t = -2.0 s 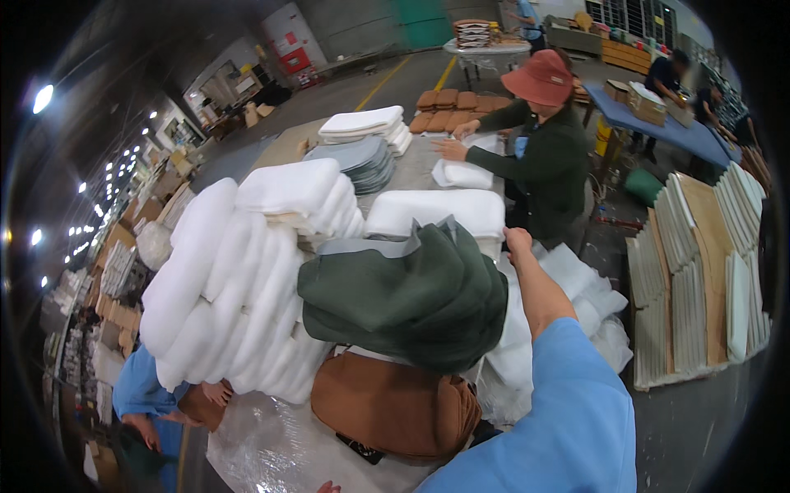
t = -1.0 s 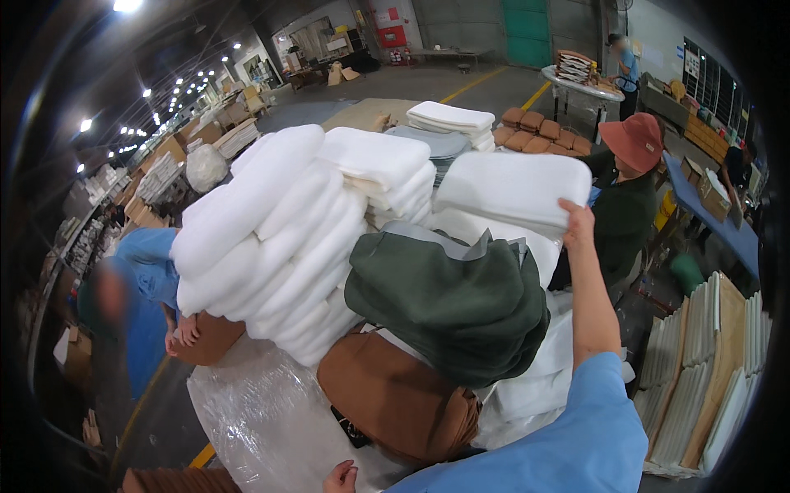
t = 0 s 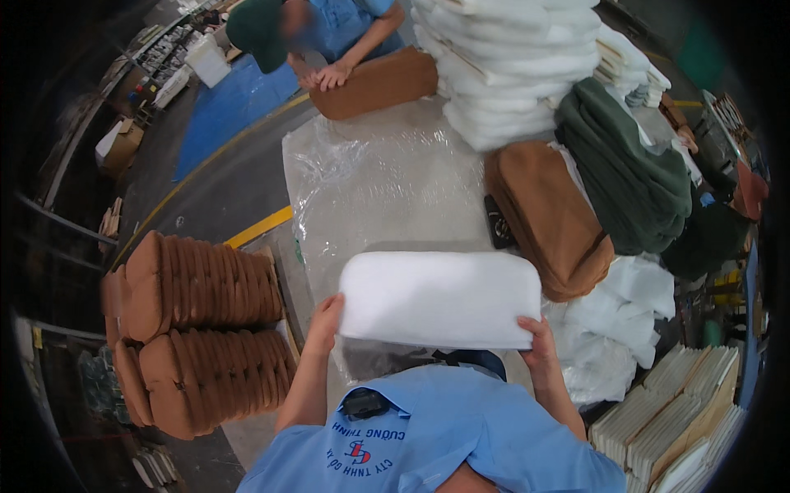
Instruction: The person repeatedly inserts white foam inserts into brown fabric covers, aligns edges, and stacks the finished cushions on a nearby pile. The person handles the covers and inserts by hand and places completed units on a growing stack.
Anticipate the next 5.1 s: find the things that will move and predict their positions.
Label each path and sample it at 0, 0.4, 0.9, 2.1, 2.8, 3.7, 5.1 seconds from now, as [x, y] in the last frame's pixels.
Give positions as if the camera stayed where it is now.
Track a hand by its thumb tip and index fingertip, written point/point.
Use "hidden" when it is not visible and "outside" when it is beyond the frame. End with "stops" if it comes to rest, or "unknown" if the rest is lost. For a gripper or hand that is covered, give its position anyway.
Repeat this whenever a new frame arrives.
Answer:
white foam insert: [439, 299] [423, 306] [424, 307] [417, 311] [405, 319] [416, 319] [415, 321]
left hand: [339, 291]/[346, 293] [335, 319]/[344, 319] [330, 310]/[348, 313] [322, 289]/[341, 294] [398, 334]/[399, 298] [393, 339]/[392, 303] [399, 346]/[401, 313]
right hand: [520, 320]/[515, 300] [496, 305]/[494, 298] [512, 278]/[507, 293] [502, 256]/[499, 267] [495, 300]/[489, 294] [528, 233]/[536, 229] [512, 214]/[510, 207]

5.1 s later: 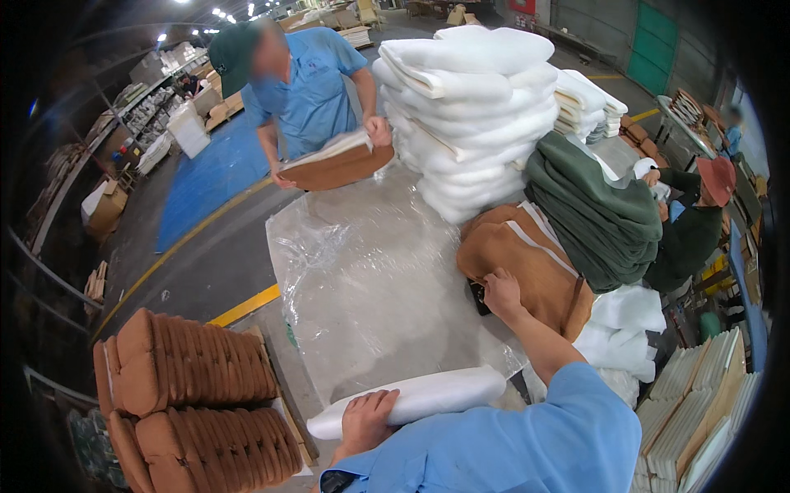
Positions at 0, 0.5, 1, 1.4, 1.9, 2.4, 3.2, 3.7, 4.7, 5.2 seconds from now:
brown fabric cover: [525, 269] [437, 323] [425, 313] [410, 313] [416, 323] [411, 342] [392, 421] [344, 442] [326, 422] [351, 401]
left hand: [398, 421]/[396, 392] [385, 361]/[369, 331] [365, 332]/[369, 334] [369, 347]/[362, 352] [382, 355]/[408, 334] [373, 329]/[418, 316] [354, 397]/[373, 382] [313, 412]/[337, 416] [313, 426]/[321, 419] [334, 411]/[328, 409]
right hand: [487, 282]/[484, 276] [477, 326]/[471, 318] [488, 293]/[482, 277] [471, 286]/[466, 285] [480, 297]/[468, 290] [481, 298]/[468, 289] [429, 406]/[441, 394] [337, 436]/[352, 431] [303, 416]/[309, 417] [310, 391]/[316, 391]

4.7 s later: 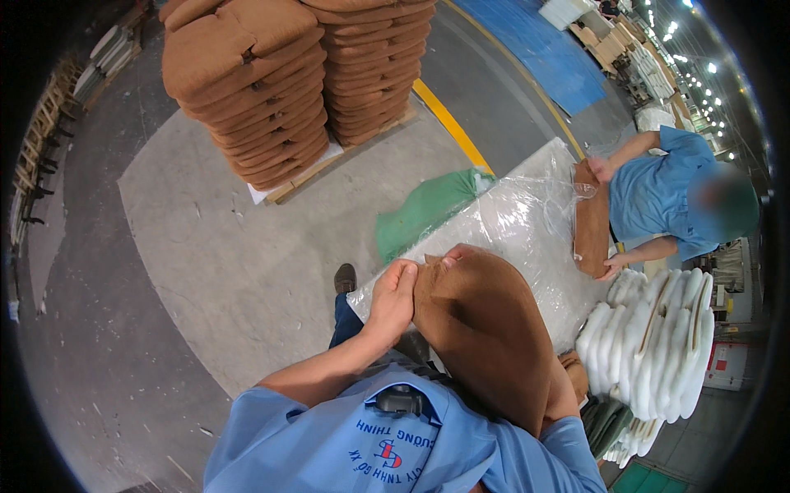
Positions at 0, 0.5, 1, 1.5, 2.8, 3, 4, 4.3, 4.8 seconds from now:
brown fabric cover: [488, 333] [462, 317] [447, 320] [435, 309] [433, 299] [440, 325] [441, 395] [435, 398] [396, 368]
left hand: [411, 265]/[422, 273] [406, 265]/[404, 255] [403, 286]/[420, 276] [407, 273]/[427, 267] [401, 212]/[412, 208] [457, 203]/[466, 201] [442, 403]/[437, 396] [423, 407]/[422, 405] [388, 400]/[428, 448]
right hand: [449, 269]/[442, 273] [455, 253]/[446, 253] [511, 457]/[534, 403] [456, 431]/[475, 426] [459, 433]/[471, 433] [441, 441]/[455, 440] [409, 436]/[423, 447] [425, 462]/[432, 432] [416, 399]/[402, 373]

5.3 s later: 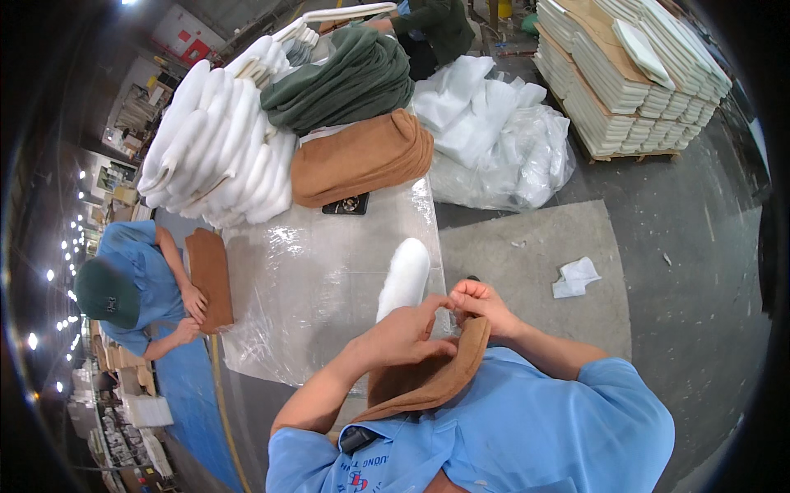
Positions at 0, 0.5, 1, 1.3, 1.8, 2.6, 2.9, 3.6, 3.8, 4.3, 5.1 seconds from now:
brown fabric cover: [426, 376] [422, 386] [387, 373] [389, 371] [389, 374] [377, 362] [377, 358] [371, 344] [374, 327] [392, 285] [422, 316]
left hand: [454, 356]/[451, 316] [438, 363]/[434, 345] [409, 303]/[412, 309] [419, 315]/[423, 318] [407, 333]/[417, 327] [408, 304]/[402, 311] [403, 293]/[396, 294] [408, 277]/[401, 281] [409, 262]/[405, 261] [406, 248]/[404, 258] [445, 277]/[447, 290]
right hand: [453, 295]/[451, 304] [434, 288]/[435, 291] [410, 279]/[412, 281] [413, 278]/[403, 284] [416, 337]/[392, 331] [419, 314]/[415, 307] [419, 308]/[414, 308] [419, 291]/[420, 285] [416, 276]/[408, 270] [415, 245]/[410, 253] [454, 281]/[449, 289]

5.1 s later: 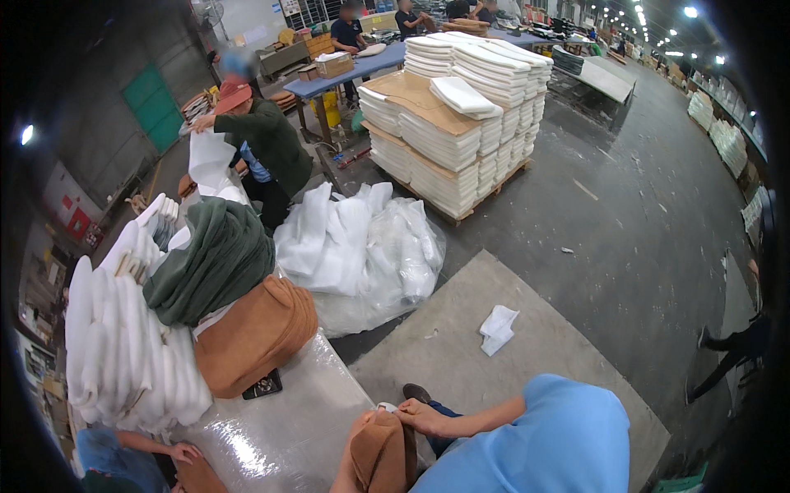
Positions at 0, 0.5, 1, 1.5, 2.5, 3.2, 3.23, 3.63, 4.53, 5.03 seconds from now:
brown fabric cover: [383, 454] [390, 458] [396, 454] [403, 454] [424, 476] [427, 478] [427, 477] [430, 478] outside [345, 472]
left hand: [382, 414]/[390, 423] [395, 408]/[403, 422] [395, 404]/[393, 417] [399, 404]/[399, 421] [387, 457]/[391, 466] [379, 472]/[379, 482] [378, 472]/[378, 481] [383, 489]/[383, 492] outside outside
right hand: [391, 412]/[392, 419] [403, 396]/[394, 410] [399, 389]/[407, 406] [396, 402]/[407, 406] [408, 395]/[401, 411] [404, 398]/[401, 420] [404, 398]/[402, 420] [403, 394]/[405, 416] outside [352, 455]/[329, 443]

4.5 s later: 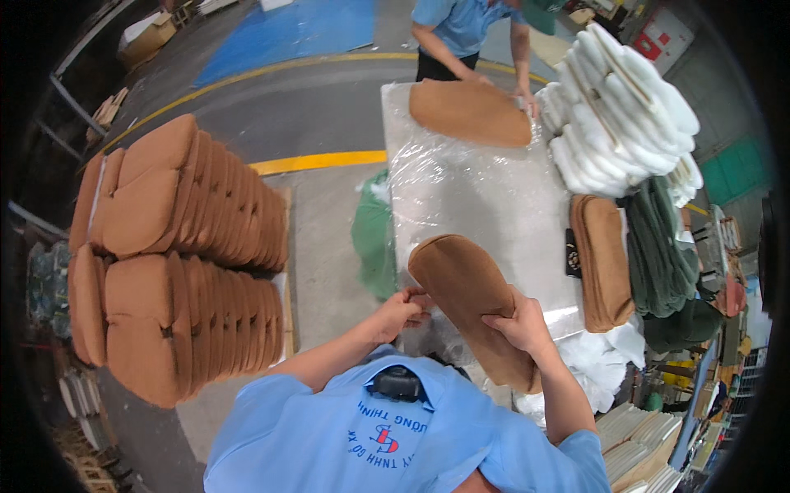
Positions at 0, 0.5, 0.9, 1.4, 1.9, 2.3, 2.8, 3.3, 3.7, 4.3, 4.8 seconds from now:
brown fabric cover: [475, 308] [535, 331] [516, 335] [478, 333] [471, 335] [473, 357] [507, 377] [524, 376] [514, 382] [495, 383] [489, 381]
left hand: [427, 301]/[430, 292] [514, 301]/[514, 297] [550, 284]/[539, 284] [503, 321]/[490, 323] [503, 322]/[494, 320] [509, 338]/[501, 345] [522, 345]/[520, 345] [530, 344]/[526, 344] [530, 351]/[526, 348] [520, 352]/[514, 353] [514, 346]/[506, 347]
right hand: [489, 322]/[496, 291] [551, 352]/[561, 332] [533, 350]/[550, 338] [486, 345]/[479, 341] [520, 362]/[509, 347] [520, 370]/[514, 352] [548, 362]/[540, 360] [552, 360]/[546, 367] [539, 356]/[535, 363] [552, 354]/[547, 357] [521, 373]/[506, 359]

